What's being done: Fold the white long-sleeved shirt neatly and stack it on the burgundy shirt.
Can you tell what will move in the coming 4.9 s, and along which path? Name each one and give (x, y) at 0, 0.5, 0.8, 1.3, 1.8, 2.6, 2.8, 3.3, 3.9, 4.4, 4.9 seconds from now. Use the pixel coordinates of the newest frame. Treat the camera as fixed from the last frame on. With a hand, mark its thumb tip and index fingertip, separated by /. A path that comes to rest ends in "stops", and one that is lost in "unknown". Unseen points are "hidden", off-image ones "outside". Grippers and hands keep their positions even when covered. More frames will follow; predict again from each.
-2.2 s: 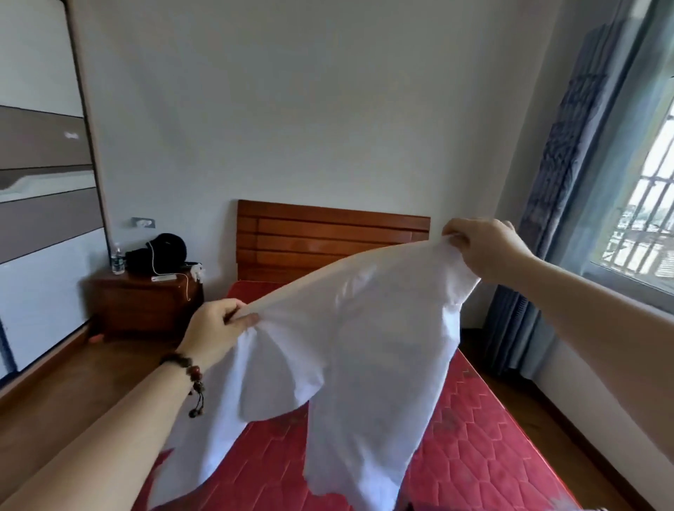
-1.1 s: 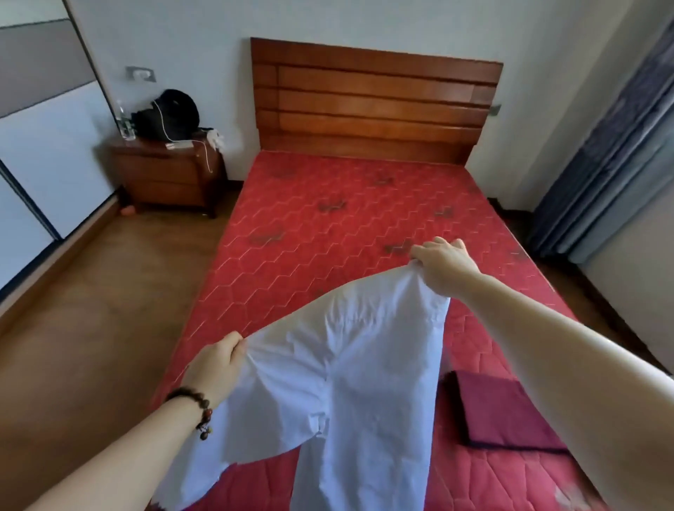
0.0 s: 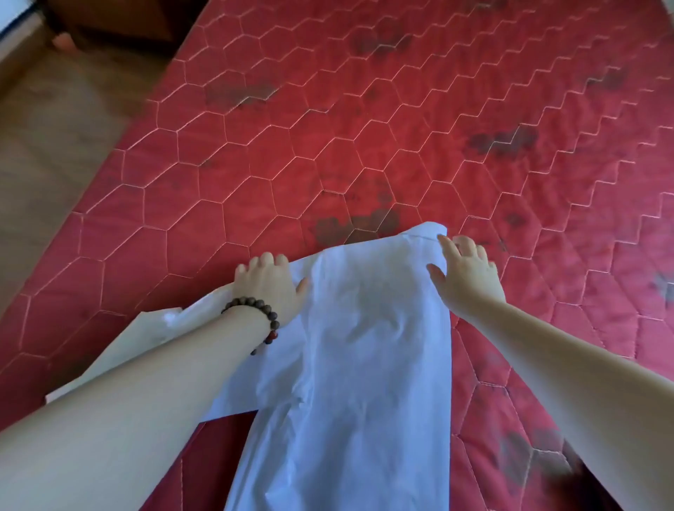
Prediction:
white long-sleeved shirt: (353, 379) (360, 378) (355, 348) (345, 356) (345, 356) (345, 356) (345, 356) (348, 358) (339, 375) (329, 408) (330, 410)
left hand: (305, 274)/(278, 269) (312, 260)/(286, 269) (292, 216)/(287, 199) (343, 271)/(333, 238) (340, 366)/(337, 326) (272, 505)/(255, 452) outside/(246, 475) outside/(237, 496) outside outside outside
right hand: (430, 264)/(442, 237) (438, 256)/(437, 265) (422, 217)/(435, 210) (375, 264)/(382, 236) (363, 348)/(371, 313) outside/(405, 465) outside/(378, 477) (373, 481)/(382, 432) outside outside outside

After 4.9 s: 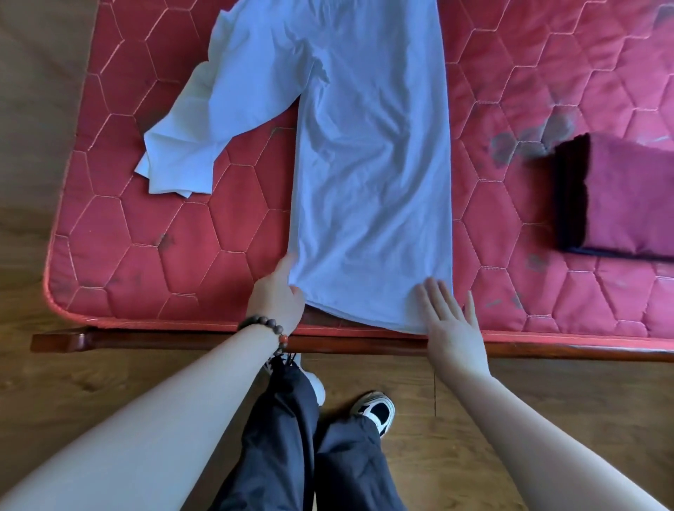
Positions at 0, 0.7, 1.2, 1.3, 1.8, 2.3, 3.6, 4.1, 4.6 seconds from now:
white long-sleeved shirt: (358, 132) (366, 137) (366, 137) (366, 137) (353, 109) (356, 105) (339, 103) (360, 108) (360, 108)
left hand: (290, 283)/(297, 246) (359, 223)/(356, 186) (323, 186)/(315, 153) (316, 181)/(313, 147) (207, 154)/(197, 130) (270, 84)/(273, 75) (75, 145)/(68, 106) (171, 120)/(134, 96) (172, 128)/(141, 119)
right hand: (440, 328)/(423, 283) (421, 211)/(442, 187) (326, 128)/(335, 100) (325, 130)/(335, 104) (322, 129)/(337, 103) (284, 84)/(264, 59) (216, 109)/(204, 87) (274, 54)/(286, 25) (163, 107)/(160, 81)

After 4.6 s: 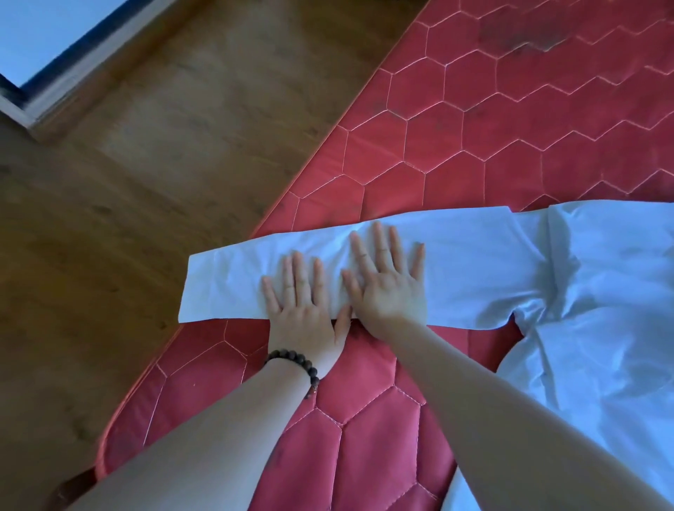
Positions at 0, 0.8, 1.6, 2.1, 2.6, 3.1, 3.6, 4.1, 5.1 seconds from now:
white long-sleeved shirt: (569, 369) (569, 369) (608, 402) (566, 392) (571, 378) (578, 370) (578, 370) (513, 344) (585, 378)
left hand: (346, 301)/(314, 263) (510, 351)/(490, 300) (299, 207)/(336, 203) (224, 305)/(267, 271) (185, 327)/(189, 290) (338, 304)/(335, 254) (326, 291)/(318, 257) (229, 282)/(200, 259) (311, 283)/(273, 191)
right hand: (347, 268)/(357, 233) (576, 335)/(569, 324) (503, 321)/(534, 251) (426, 306)/(428, 266) (368, 315)/(363, 275) (493, 261)/(516, 230) (332, 272)/(348, 236) (314, 272)/(339, 235) (393, 232)/(398, 205)

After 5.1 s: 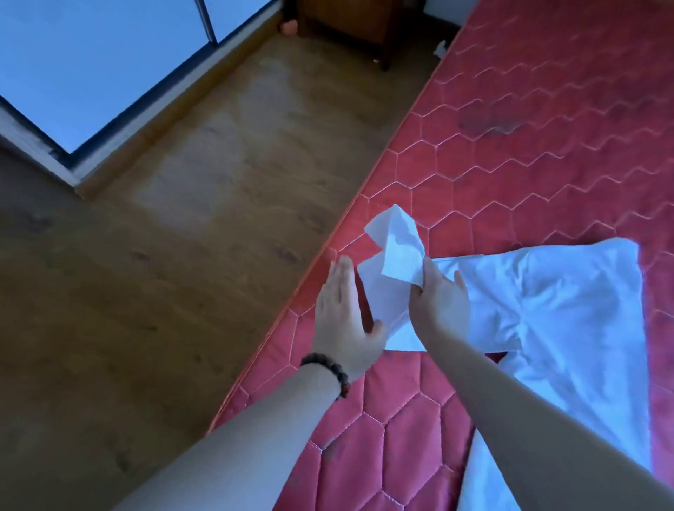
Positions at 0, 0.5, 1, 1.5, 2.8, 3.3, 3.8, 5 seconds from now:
white long-sleeved shirt: (553, 374) (560, 416) (529, 400) (529, 402) (577, 398) (572, 390) (565, 390) (565, 390)
left hand: (374, 318)/(345, 258) (534, 389)/(515, 332) (564, 375)/(571, 340) (536, 356)/(549, 321) (526, 349)/(531, 328) (523, 348)/(523, 327) (558, 348)/(538, 309) outside
right hand: (422, 282)/(422, 262) outside outside outside (602, 328)/(607, 311) (546, 264)/(555, 268) (557, 320)/(560, 296) outside

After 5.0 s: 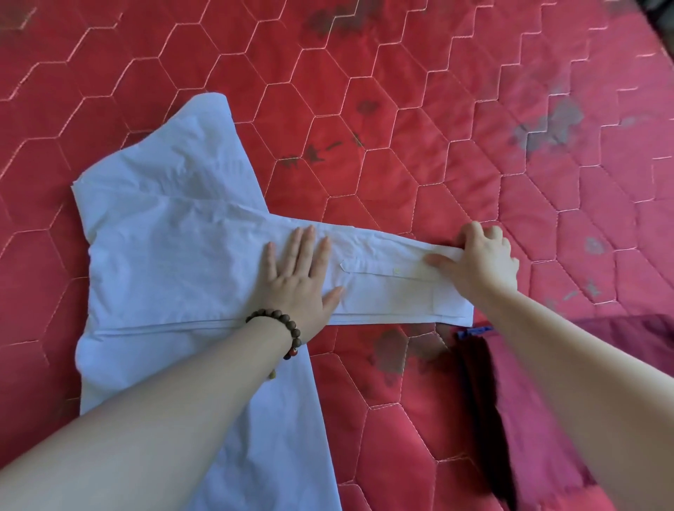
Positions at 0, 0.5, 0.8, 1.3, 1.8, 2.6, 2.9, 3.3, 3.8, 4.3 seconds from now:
white long-sleeved shirt: (205, 332) (206, 331) (207, 334) (212, 333) (210, 327) (204, 316) (197, 319) (197, 319) (197, 319) (194, 328)
left hand: (340, 283)/(321, 233) (342, 282)/(322, 233) (342, 262)/(334, 248) (152, 250)/(145, 255) (128, 251)/(119, 253) (133, 204)/(99, 217) (150, 245)/(149, 225) (171, 262)/(149, 222) (159, 324)/(122, 267) (85, 294)/(112, 256)
right hand: (430, 252)/(463, 243) (445, 267)/(478, 261) (427, 252)/(430, 250) (280, 254)/(276, 232) (274, 238)/(284, 224) (261, 208)/(276, 219) (237, 216)/(249, 187) (178, 265)/(179, 229) (201, 261)/(215, 208) (220, 307)/(214, 248)

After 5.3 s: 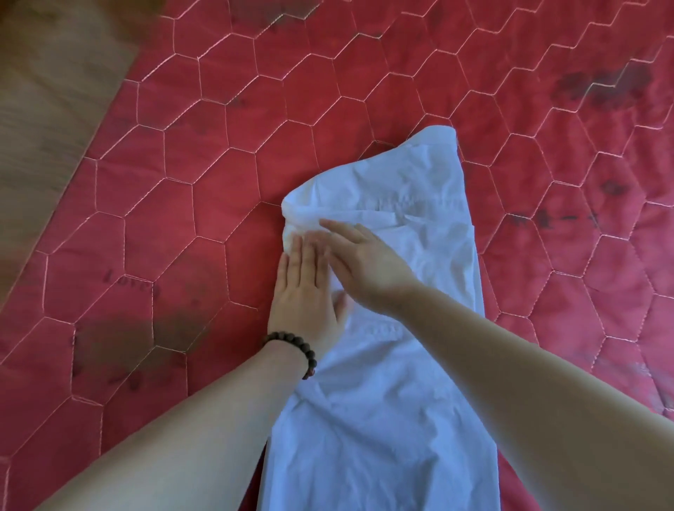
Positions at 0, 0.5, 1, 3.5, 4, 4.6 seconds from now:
white long-sleeved shirt: (384, 337) (386, 314) (382, 311) (365, 417) (361, 417) (362, 401)
left hand: (343, 288)/(315, 243) (340, 291)/(314, 244) (339, 291)/(308, 245) (280, 484)/(267, 493) (275, 391)/(258, 405) (274, 338)/(271, 340)
right hand: (329, 250)/(316, 227) (310, 168)/(308, 188) (359, 167)/(366, 131) (466, 490)/(459, 502) (461, 389)/(455, 384) (439, 314)/(439, 324)

